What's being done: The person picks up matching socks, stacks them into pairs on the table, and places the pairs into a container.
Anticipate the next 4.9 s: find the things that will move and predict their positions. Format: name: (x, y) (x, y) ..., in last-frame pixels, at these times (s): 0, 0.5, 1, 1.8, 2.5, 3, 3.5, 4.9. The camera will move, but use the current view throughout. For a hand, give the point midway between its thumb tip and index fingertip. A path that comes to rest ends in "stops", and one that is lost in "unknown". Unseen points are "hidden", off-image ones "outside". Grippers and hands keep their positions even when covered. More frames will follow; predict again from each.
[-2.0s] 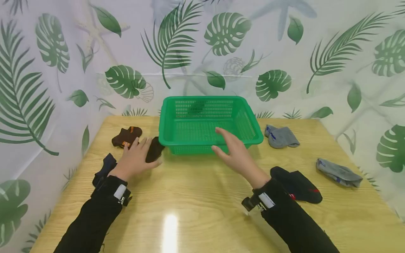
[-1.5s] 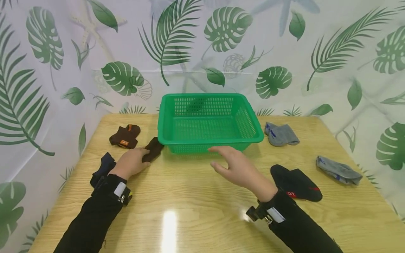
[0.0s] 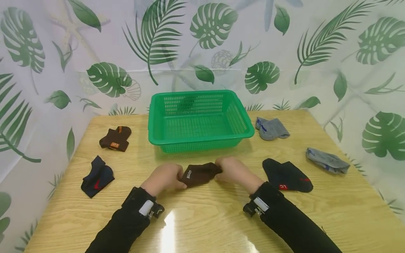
brown sock with orange stripe: (199, 174) (195, 174) (198, 176) (200, 174) (201, 182) (200, 180) (199, 177) (196, 178)
left hand: (191, 179) (179, 170) (183, 173) (179, 175) (181, 165) (189, 176) (184, 172) (144, 146)
right hand: (222, 169) (234, 161) (229, 166) (239, 165) (229, 161) (226, 177) (227, 173) (230, 173)

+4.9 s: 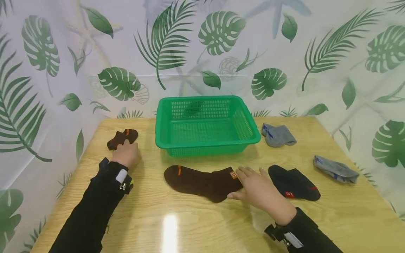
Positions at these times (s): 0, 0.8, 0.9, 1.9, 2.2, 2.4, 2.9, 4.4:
brown sock with orange stripe: (123, 138) (139, 155) (141, 160) (147, 167) (160, 161) (194, 181) (195, 195) (194, 184)
left hand: (150, 148) (163, 170) (168, 176) (152, 157) (162, 152) (188, 162) (194, 191) (169, 173)
right hand: (236, 178) (234, 189) (233, 190) (228, 190) (220, 182) (212, 175) (219, 188) (231, 188)

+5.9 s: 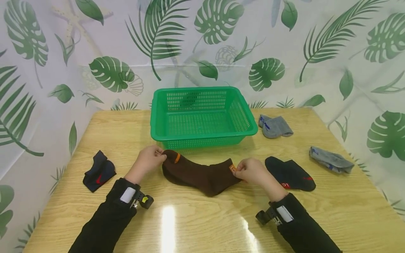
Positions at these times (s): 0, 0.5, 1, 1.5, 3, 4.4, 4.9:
brown sock with orange stripe: (195, 183) (195, 183) (202, 179) (205, 174) (204, 122) (201, 133) (200, 135)
brown sock with orange stripe: (202, 176) (202, 174) (203, 175) (204, 169) (203, 119) (201, 132) (200, 133)
left hand: (174, 153) (172, 160) (181, 160) (180, 160) (181, 110) (182, 125) (187, 129)
right hand: (239, 169) (239, 169) (237, 170) (238, 158) (231, 111) (232, 128) (229, 132)

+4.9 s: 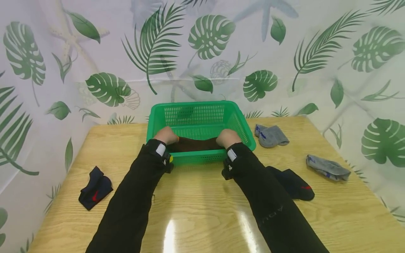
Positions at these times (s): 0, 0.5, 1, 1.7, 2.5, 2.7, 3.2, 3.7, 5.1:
navy sock with red stripe: (96, 188) (96, 188) (96, 188) (97, 185) (196, 195) (194, 194) (189, 194) (188, 190) (189, 199)
left hand: (183, 139) (159, 133) (167, 153) (112, 175) (200, 184) (200, 182) (186, 192) (174, 191) (186, 185)
right hand: (225, 141) (224, 138) (199, 153) (217, 169) (215, 188) (210, 192) (211, 197) (230, 179) (206, 216)

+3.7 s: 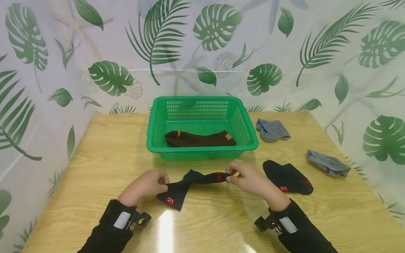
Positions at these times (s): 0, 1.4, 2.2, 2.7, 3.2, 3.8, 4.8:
navy sock with red stripe: (190, 182) (191, 189) (198, 189) (196, 193) (200, 188) stops
left hand: (176, 182) (188, 177) (176, 192) (175, 190) (181, 172) (196, 183) (194, 181)
right hand: (231, 173) (207, 207) (228, 205) (231, 202) (233, 172) (219, 192) (260, 169)

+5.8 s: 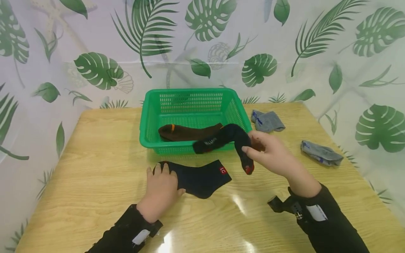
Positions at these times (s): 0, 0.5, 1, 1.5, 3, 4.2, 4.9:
navy sock with red stripe: (229, 138) (197, 164) (198, 162) (198, 169) (194, 176) (196, 179) (196, 179)
left hand: (187, 178) (174, 173) (181, 164) (180, 173) (170, 160) (198, 197) (202, 169)
right hand: (250, 149) (232, 165) (228, 178) (230, 174) (229, 163) (213, 195) (204, 172)

